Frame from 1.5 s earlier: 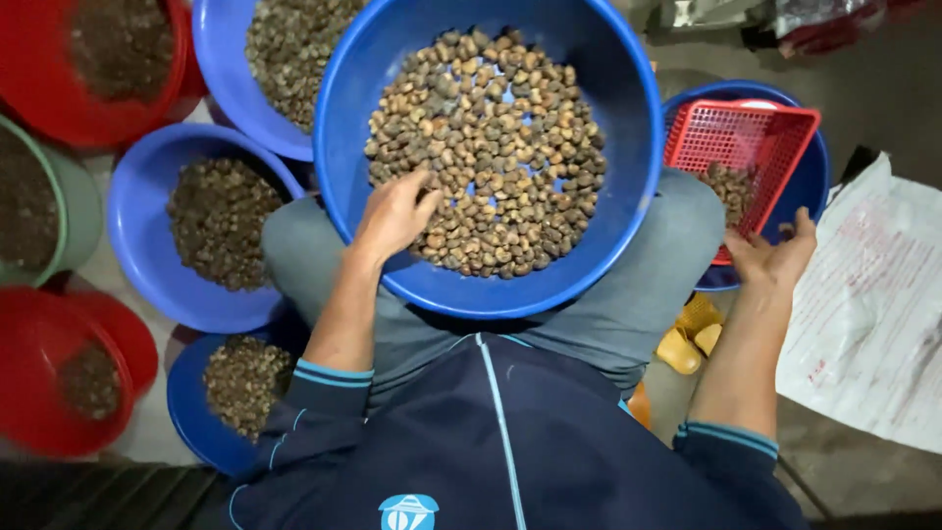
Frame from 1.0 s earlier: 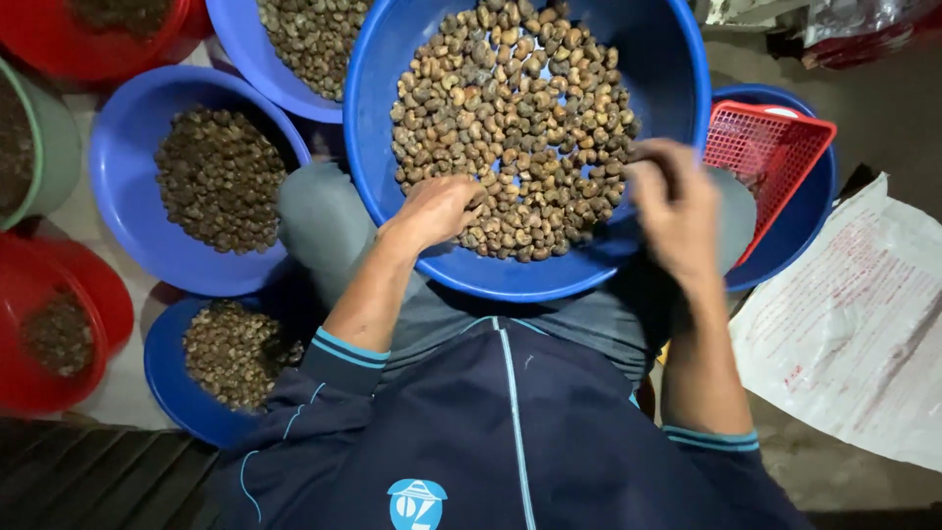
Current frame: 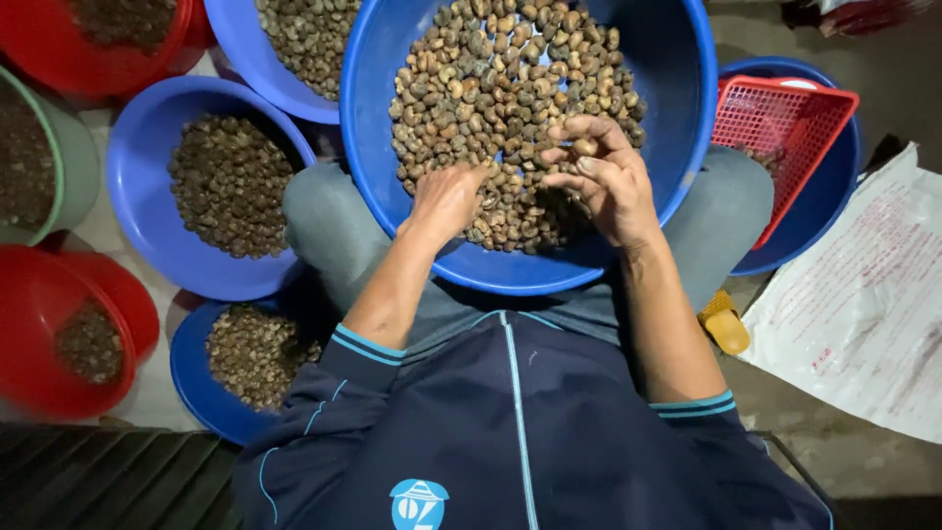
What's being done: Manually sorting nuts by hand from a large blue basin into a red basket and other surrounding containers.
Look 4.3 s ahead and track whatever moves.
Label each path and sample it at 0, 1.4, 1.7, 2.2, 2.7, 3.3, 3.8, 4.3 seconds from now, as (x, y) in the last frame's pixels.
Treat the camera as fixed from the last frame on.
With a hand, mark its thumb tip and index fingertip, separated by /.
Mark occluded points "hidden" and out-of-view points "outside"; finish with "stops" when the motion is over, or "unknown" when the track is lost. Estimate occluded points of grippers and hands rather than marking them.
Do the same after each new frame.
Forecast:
handful of brown nuts: (584, 149) (589, 159) (584, 157) (576, 153) (568, 149) hidden hidden (561, 149)
left hand: (478, 197)/(485, 178) (480, 198)/(496, 189) (490, 213)/(486, 204) (486, 144)/(505, 157) (484, 134)/(489, 129) (489, 168)/(490, 146) (500, 172)/(491, 159) (507, 173)/(493, 160)
right hand: (579, 156)/(566, 126) (604, 108)/(582, 140) (537, 145)/(552, 147) (528, 151)/(539, 148) (565, 97)/(557, 124) (522, 179)/(531, 160) (528, 147)/(530, 142) (553, 99)/(550, 134)

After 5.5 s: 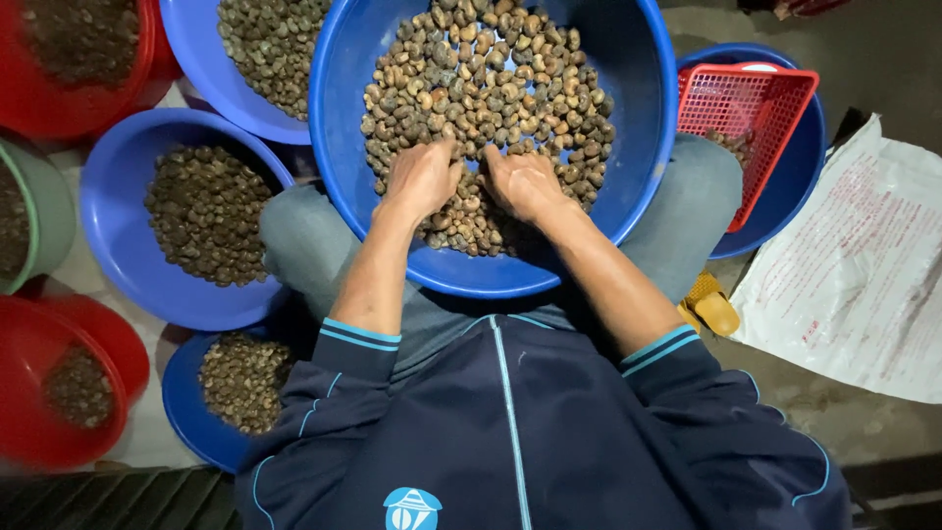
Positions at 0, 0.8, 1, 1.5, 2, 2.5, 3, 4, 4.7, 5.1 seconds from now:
left hand: (458, 170)/(454, 159) (444, 165)/(447, 175) (455, 173)/(458, 158) (470, 149)/(469, 139) (465, 124)/(470, 146) (470, 182)/(469, 166) (476, 183)/(468, 166) (451, 115)/(465, 129) (470, 179)/(460, 151) (450, 136)/(452, 150)
right hand: (498, 176)/(500, 174) (515, 96)/(501, 118) (499, 113)/(498, 138) (493, 151)/(498, 147) (498, 164)/(496, 161) (520, 102)/(501, 106) (512, 152)/(508, 145) (504, 174)/(500, 168) (519, 102)/(509, 129) (483, 169)/(487, 170)

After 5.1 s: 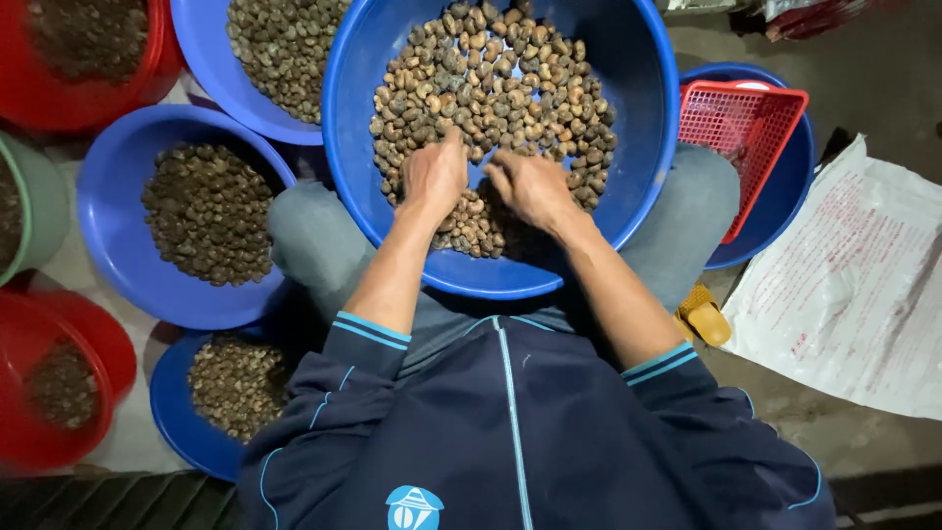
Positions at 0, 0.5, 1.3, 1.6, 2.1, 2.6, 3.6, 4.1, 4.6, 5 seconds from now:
handful of brown nuts: hidden hidden (557, 138) (542, 160) hidden hidden hidden hidden (479, 212) (480, 201)
left hand: (460, 138)/(460, 152) (469, 176)/(478, 162) (476, 183)/(477, 160) (485, 128)/(480, 121) (461, 114)/(470, 135) (462, 137)/(470, 140) (478, 182)/(470, 165) (466, 119)/(461, 115) (491, 159)/(487, 148) (496, 175)/(492, 164)
right hand: (490, 172)/(495, 173) (502, 195)/(496, 187) (564, 95)/(549, 119) (548, 102)/(538, 131) (489, 158)/(500, 145) (486, 159)/(490, 153) (499, 157)/(502, 155) (483, 165)/(493, 160) (469, 128)/(466, 169) (473, 131)/(470, 168)

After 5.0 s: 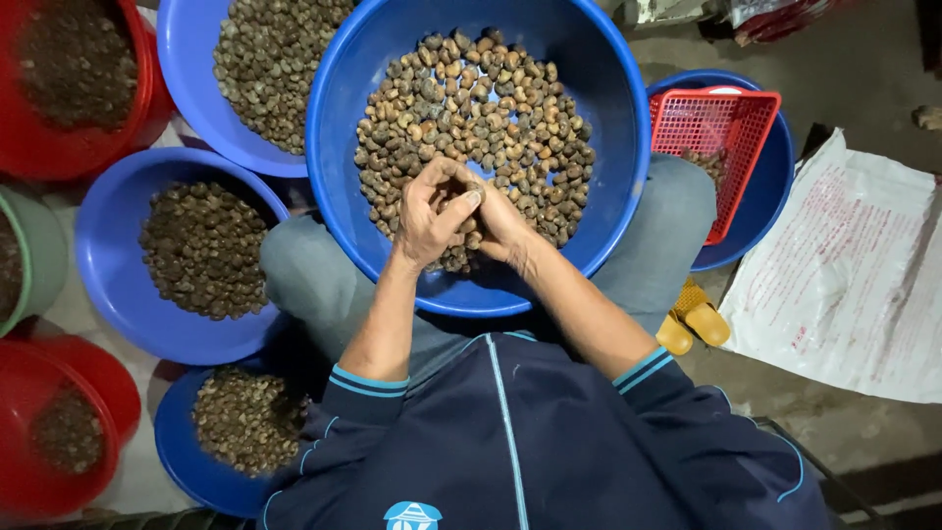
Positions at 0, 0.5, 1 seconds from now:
handful of brown nuts: (462, 221) (462, 208) (481, 196)
left hand: (475, 195)/(470, 184) (448, 181)/(436, 175) (463, 179)/(464, 170)
right hand: (450, 154)/(451, 189) (456, 160)/(451, 181) (485, 140)/(465, 161)

